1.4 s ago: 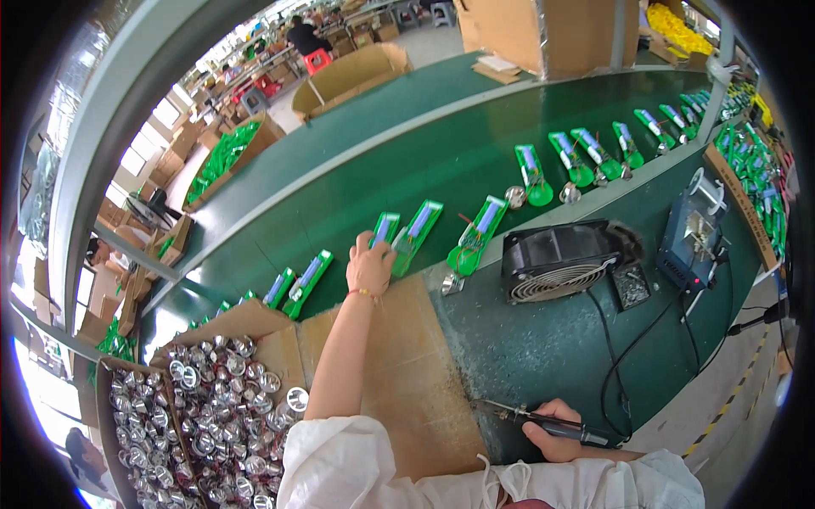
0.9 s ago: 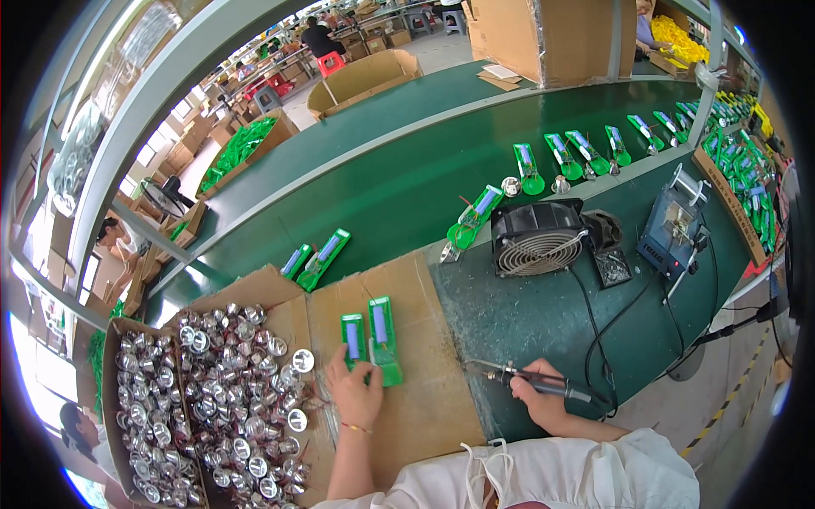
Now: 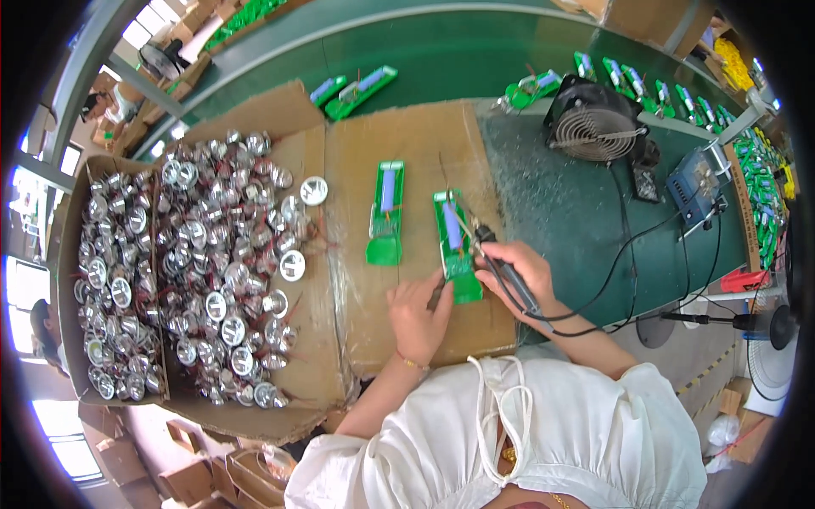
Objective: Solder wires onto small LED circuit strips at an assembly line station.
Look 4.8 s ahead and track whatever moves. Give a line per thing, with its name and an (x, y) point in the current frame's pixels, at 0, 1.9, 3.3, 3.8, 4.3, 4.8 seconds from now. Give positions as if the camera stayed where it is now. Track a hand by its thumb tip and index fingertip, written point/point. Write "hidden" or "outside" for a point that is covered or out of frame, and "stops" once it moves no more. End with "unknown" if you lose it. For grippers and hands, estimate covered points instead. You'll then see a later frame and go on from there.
soldering iron: (499, 265) (486, 267) (485, 267) (479, 271) (568, 272) (575, 277)
green lamp housing with battery: (386, 213) (386, 213) (386, 213) (386, 213) (392, 196) (357, 201)
green lamp housing with battery: (456, 246) (462, 247) (462, 247) (461, 244) (446, 183) (441, 188)
left hand: (447, 284)/(441, 267) (446, 289)/(447, 276) (445, 282)/(444, 281) (448, 282)/(447, 276) (405, 208)/(394, 185) (435, 229)/(424, 223)
right hand: (482, 273)/(486, 247) (464, 280)/(465, 246) (464, 279)/(462, 250) (463, 269)/(463, 249) (545, 262)/(550, 246) (554, 269)/(561, 254)

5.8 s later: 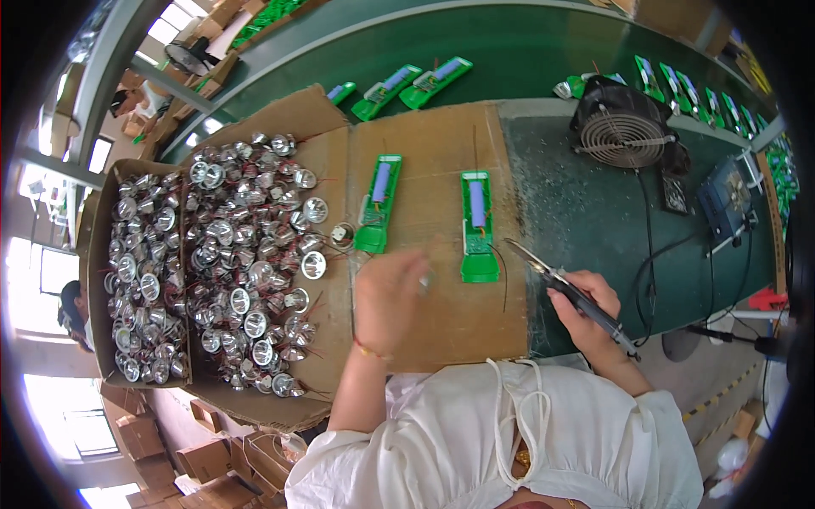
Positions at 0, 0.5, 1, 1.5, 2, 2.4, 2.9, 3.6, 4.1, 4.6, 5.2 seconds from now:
soldering iron: (576, 296) (560, 286) (561, 289) (570, 291) (558, 286) (567, 287) (592, 280) (587, 267) (589, 266) (590, 269) (594, 280)
green lamp housing with battery: (478, 227) (478, 227) (478, 227) (478, 227) (478, 227) (478, 227) (480, 222) (554, 72) stops
green lamp housing with battery: (436, 81) (436, 81) (436, 81) (436, 81) (436, 81) (436, 81) (436, 81) (471, 73) (478, 244) stops
silver LED reflector with wires: (422, 280) (463, 295) (466, 295) (468, 295) (467, 295) (467, 295) (467, 294) (530, 97) stops
silver LED reflector with wires: hidden hidden hidden hidden hidden hidden hidden hidden hidden (319, 275) (422, 328)
left hand: (416, 259)/(412, 253) (461, 264)/(456, 270) (467, 269)/(460, 272) (466, 268)/(460, 272) (465, 260)/(459, 268) (463, 259)/(457, 267) (460, 265)/(454, 268) (452, 104)/(440, 108) (413, 251)/(391, 243) (353, 270)/(349, 269) (426, 296)/(422, 295)
right hand: (552, 292)/(562, 275) (535, 282)/(542, 276) (538, 282)/(544, 278) (545, 283)/(550, 277) (534, 276)/(539, 274) (545, 275)/(547, 271) (573, 265)/(576, 264) (566, 253)/(569, 252) (569, 254)/(573, 253) (570, 255)/(573, 255) (570, 264)/(573, 264)

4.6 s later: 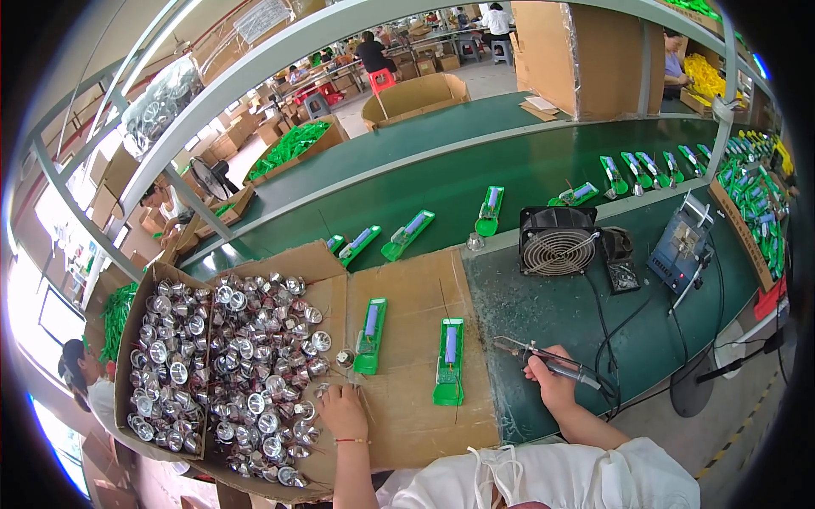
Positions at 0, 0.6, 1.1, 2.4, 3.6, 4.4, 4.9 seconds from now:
soldering iron: (553, 364) (555, 372) (533, 402) (525, 396) (533, 397) (528, 400) (538, 393)
silver LED reflector with wires: (323, 392) (409, 431) (417, 397) hidden hidden hidden hidden
left hand: (352, 389)/(349, 389) (412, 407)/(410, 406) (439, 393)/(436, 394) (438, 389)/(436, 392) (449, 394)/(445, 391) stops
right hand: (531, 357)/(536, 357) (531, 364)/(535, 363) (509, 401)/(515, 393) (505, 391)/(510, 386) (513, 392)/(517, 387) (507, 397)/(513, 392) (519, 389)/(524, 385)

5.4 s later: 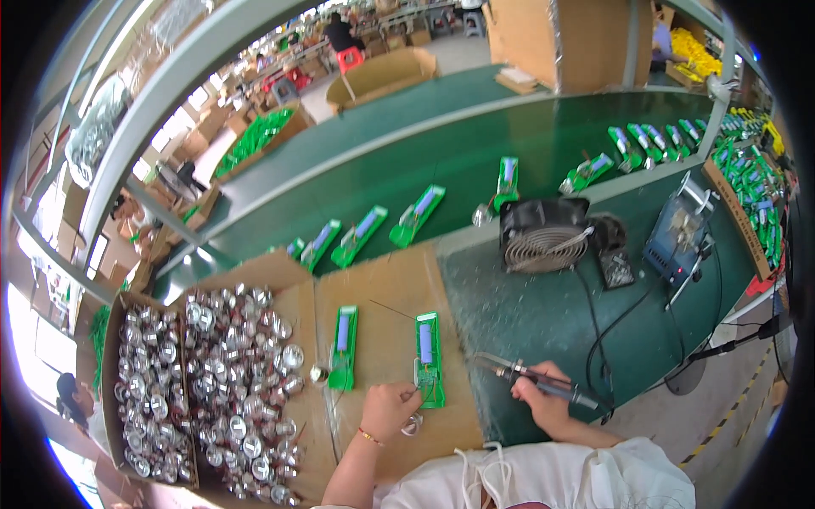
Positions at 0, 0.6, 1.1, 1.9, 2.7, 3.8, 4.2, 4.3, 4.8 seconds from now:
soldering iron: (540, 382) (534, 379) (540, 375) (547, 375) (520, 399) (507, 388) (504, 394) stops
green lamp housing with battery: (428, 360) (476, 194) stops
green lamp housing with battery: (416, 215) (419, 218) (421, 354) stops
silver LED reflector with wires: (411, 424) (453, 224) stops
silver LED reflector with wires: (318, 373) hidden hidden hidden hidden (403, 408) hidden hidden hidden
left hand: (419, 388)/(415, 393) (398, 236)/(393, 239) (324, 368)/(307, 358) (373, 416)/(365, 412) (411, 387)/(408, 389) (415, 378)/(413, 384) (410, 374)/(409, 376) (415, 376)/(413, 377) (422, 378)/(418, 380)
right hand: (520, 380)/(526, 377) (512, 375)/(517, 371) (514, 369)/(519, 367) (522, 369)/(525, 366) (496, 396)/(502, 387) (482, 382)/(487, 379) (482, 387)/(487, 384) stops

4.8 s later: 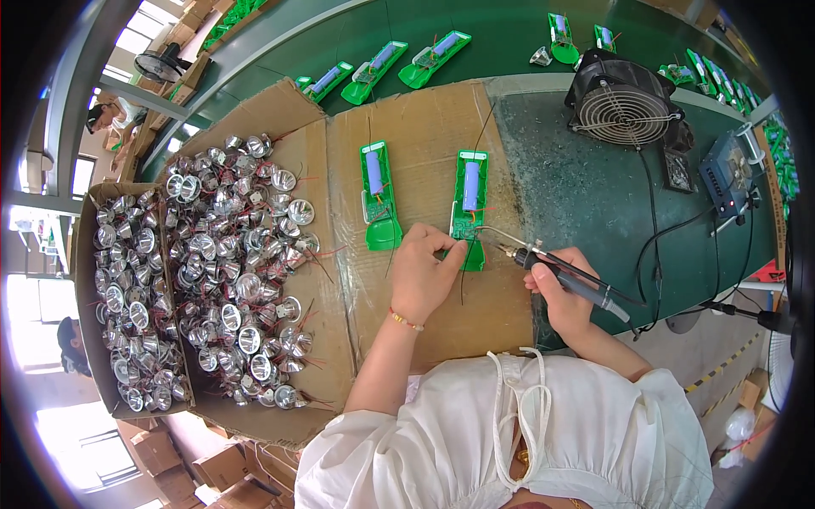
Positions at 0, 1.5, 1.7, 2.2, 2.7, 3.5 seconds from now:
soldering iron: (563, 276) (594, 258) (595, 259) (593, 259) (594, 278) (563, 300)
green lamp housing with battery: (434, 59) (457, 103) (467, 248) stops
silver LED reflector with wires: hidden hidden hidden (304, 264) (446, 306) (457, 329)
left hand: (461, 243)/(455, 246) (458, 147)/(428, 111) (385, 201)/(333, 174) (325, 266)/(315, 257) (441, 273)/(436, 269) (457, 295)/(451, 298)
right hand: (537, 265)/(542, 261) (572, 246)/(576, 246) (572, 245)/(575, 244) (570, 245)/(573, 244) (571, 266)/(574, 262) (538, 297)/(545, 290)

